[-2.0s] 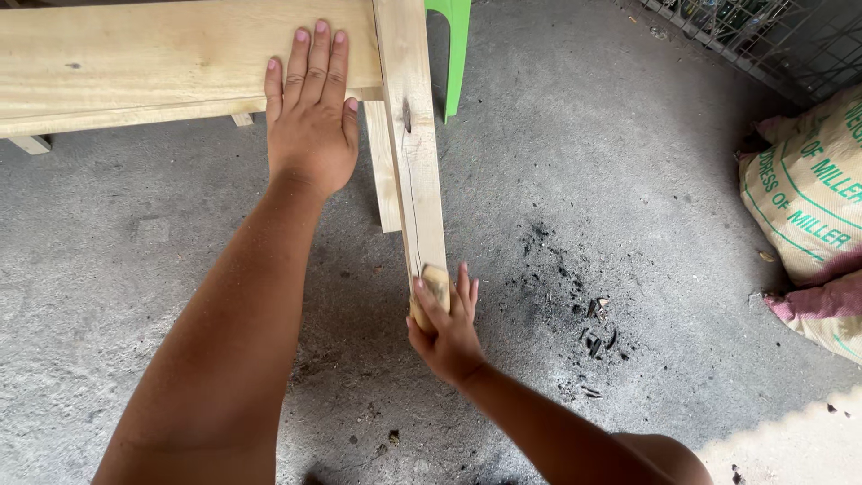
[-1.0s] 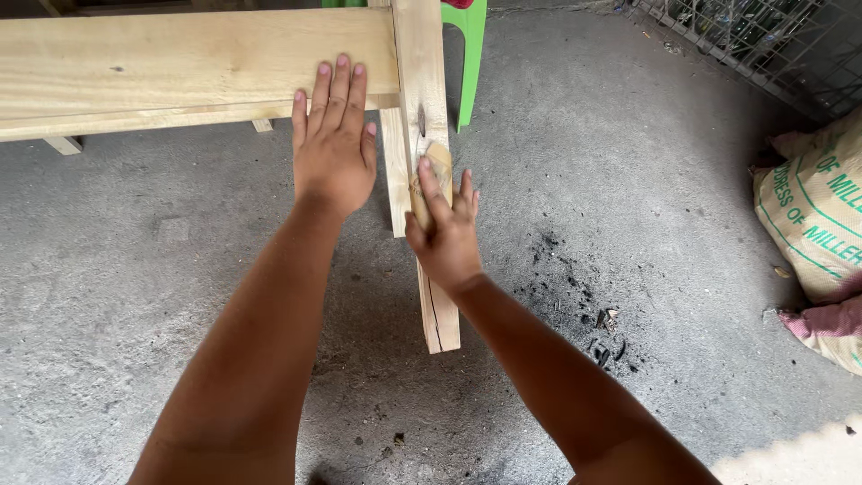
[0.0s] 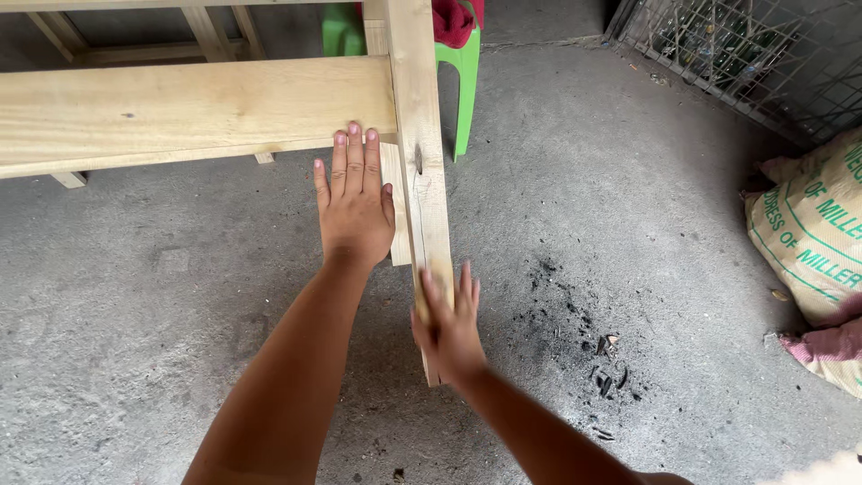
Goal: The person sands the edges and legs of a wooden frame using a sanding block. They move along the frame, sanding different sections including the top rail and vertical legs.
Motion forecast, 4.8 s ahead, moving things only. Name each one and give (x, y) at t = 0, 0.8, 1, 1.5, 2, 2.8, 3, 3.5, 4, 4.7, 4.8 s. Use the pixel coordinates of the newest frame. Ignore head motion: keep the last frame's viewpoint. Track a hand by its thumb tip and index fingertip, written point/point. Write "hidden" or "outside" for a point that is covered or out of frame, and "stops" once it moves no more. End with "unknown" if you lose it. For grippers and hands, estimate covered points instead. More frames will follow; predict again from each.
folded tan and black sandpaper: (431, 296) (425, 175) (436, 288) (417, 212) (412, 173) (409, 169) (421, 311) (408, 182) (427, 344) (433, 288) (440, 324)
left hand: (389, 175)/(371, 111) (385, 220)/(366, 182) (408, 220)/(426, 234) (411, 227)/(443, 229) (413, 220)/(445, 218) (413, 215)/(423, 214) (415, 220)/(441, 232) (395, 237)/(409, 248) (393, 251)/(414, 260) (401, 243)/(426, 246) (400, 245)/(433, 242)
right hand: (404, 303)/(410, 252) (397, 206)/(420, 143) (413, 305)/(427, 249) (416, 220)/(428, 174) (414, 176)/(428, 131) (409, 171)/(420, 124) (417, 313)/(425, 271) (403, 184)/(419, 133) (405, 355)/(431, 303) (413, 293)/(449, 238) (417, 331)/(448, 279)

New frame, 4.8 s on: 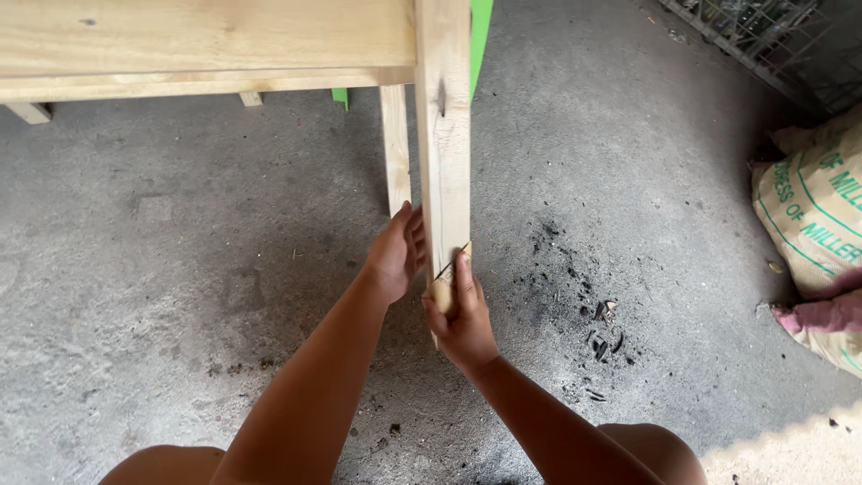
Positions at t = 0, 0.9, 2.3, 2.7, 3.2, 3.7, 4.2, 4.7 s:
folded tan and black sandpaper: (448, 283) (458, 308) (458, 222) (463, 218) (456, 247) (451, 201) (442, 191) (440, 203)
left hand: (409, 197)/(443, 196) (395, 217)/(431, 214) (435, 234)/(421, 200) (452, 212)/(427, 177) (427, 201)/(422, 149) (423, 151)/(413, 113) (415, 150)/(423, 125) (421, 170)/(457, 183)
right hand: (423, 290)/(460, 236) (444, 303)/(475, 256) (456, 240)/(508, 175) (494, 225)/(485, 227) (473, 204)/(440, 201) (477, 207)/(450, 204) (477, 209)/(454, 201) (470, 212)/(484, 171)

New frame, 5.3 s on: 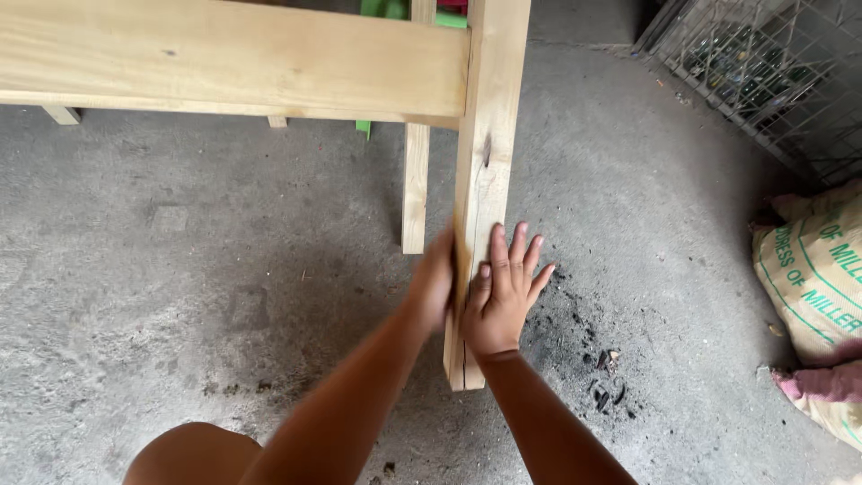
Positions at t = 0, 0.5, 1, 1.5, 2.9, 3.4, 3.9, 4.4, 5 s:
folded tan and black sandpaper: (458, 249) (474, 207) (475, 192) (485, 66) (487, 7) (475, 42) (443, 240) (458, 107) (443, 166)
left hand: (453, 205)/(491, 202) (461, 163)/(461, 142) (521, 211)/(512, 154) (512, 116)/(547, 22) (502, 56)/outside (486, 115)/(529, 38) (476, 310)/(463, 290) (485, 201)/(461, 170) (456, 255)/(437, 244)
right hand: (489, 267)/(496, 228) (488, 267)/(497, 227) (516, 273)/(544, 238) (502, 270)/(534, 234) (494, 286)/(527, 248) (501, 292)/(534, 248) (552, 285)/(561, 262) (568, 303)/(574, 282) (556, 309)/(557, 286)

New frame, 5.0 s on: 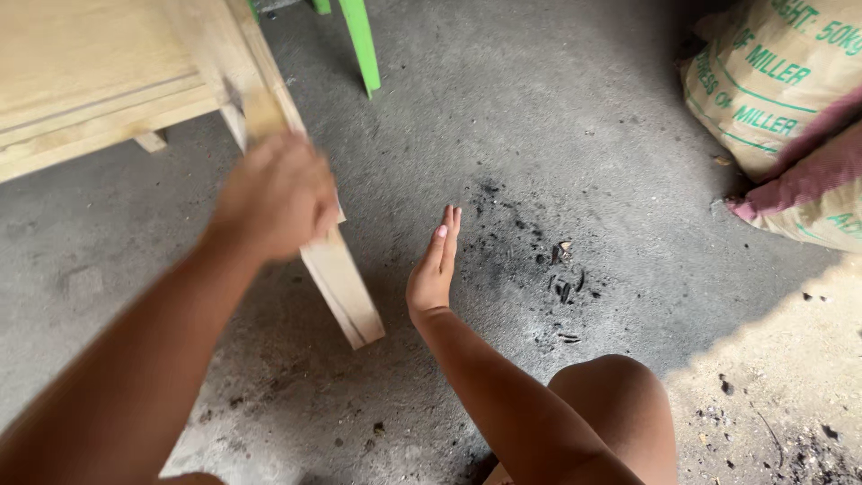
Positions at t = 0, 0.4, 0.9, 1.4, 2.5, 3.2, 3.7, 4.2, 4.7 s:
folded tan and black sandpaper: (267, 124) (361, 285) (317, 215) outside outside outside outside outside outside
left hand: (326, 210)/(306, 206) (392, 307)/(375, 262) (360, 235)/(324, 181) (276, 28)/outside outside outside outside outside outside
right hand: (446, 224)/(452, 200) (424, 218)/(410, 203) (414, 199)/(392, 174) (358, 130)/(339, 109) outside outside outside outside outside

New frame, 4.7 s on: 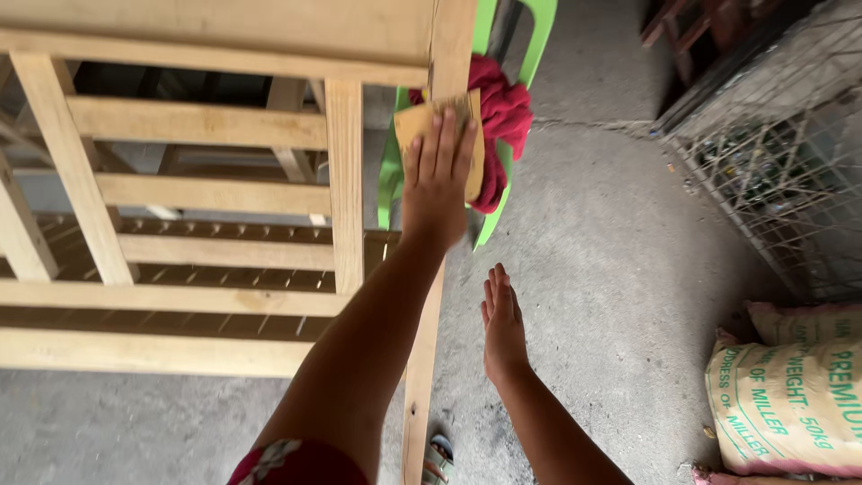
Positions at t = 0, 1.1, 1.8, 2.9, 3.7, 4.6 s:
folded tan and black sandpaper: (440, 141) (469, 143) (468, 4) (325, 8) (379, 25) outside
left hand: (457, 187)/(470, 120) (472, 172)/(493, 114) (498, 70)/outside (314, 76)/(362, 28) (386, 89)/(429, 48) outside
right hand: (507, 280)/(498, 266) (520, 254)/(527, 250) (524, 150)/(511, 143) (466, 65)/(496, 23) (467, 70)/(502, 32) (429, 61)/(495, 10)

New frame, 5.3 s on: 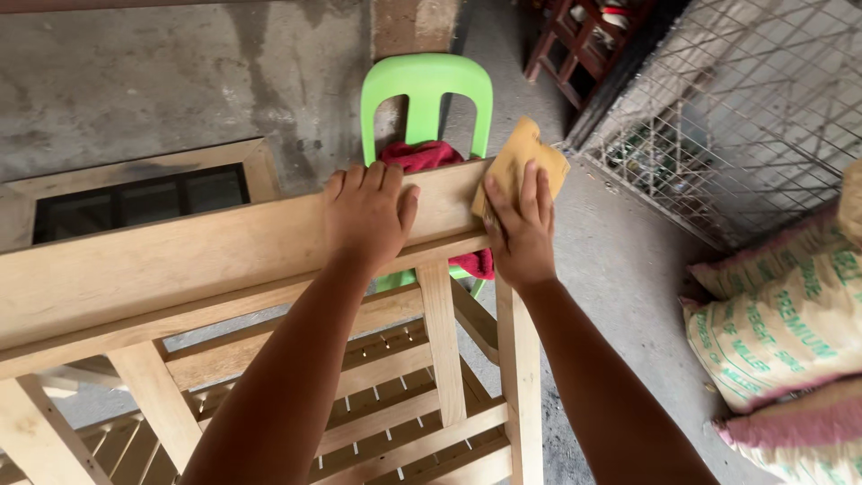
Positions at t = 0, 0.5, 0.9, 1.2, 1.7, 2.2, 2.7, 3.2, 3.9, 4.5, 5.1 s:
folded tan and black sandpaper: (521, 175) (534, 195) (541, 203) (541, 194) (538, 192) (389, 228) (445, 227) (390, 226) (412, 213) (433, 270) (430, 300)
left hand: (413, 190)/(396, 178) (411, 191)/(396, 176) (410, 189)/(394, 177) (411, 190)/(394, 177) (412, 190)/(396, 174) (383, 240)/(411, 219) (393, 297)/(433, 230) (371, 255)/(383, 217) (380, 230)/(284, 166) (452, 282)/(427, 249) (453, 306)/(425, 259)
right hand: (493, 220)/(489, 182) (493, 226)/(494, 188) (494, 230)/(497, 192) (496, 223)/(496, 186) (494, 232)/(495, 195) (355, 293)/(352, 269) (407, 268)/(399, 247) (401, 282)/(371, 262) (465, 210)/(451, 206) (476, 237)/(440, 234) (452, 249)/(434, 243)

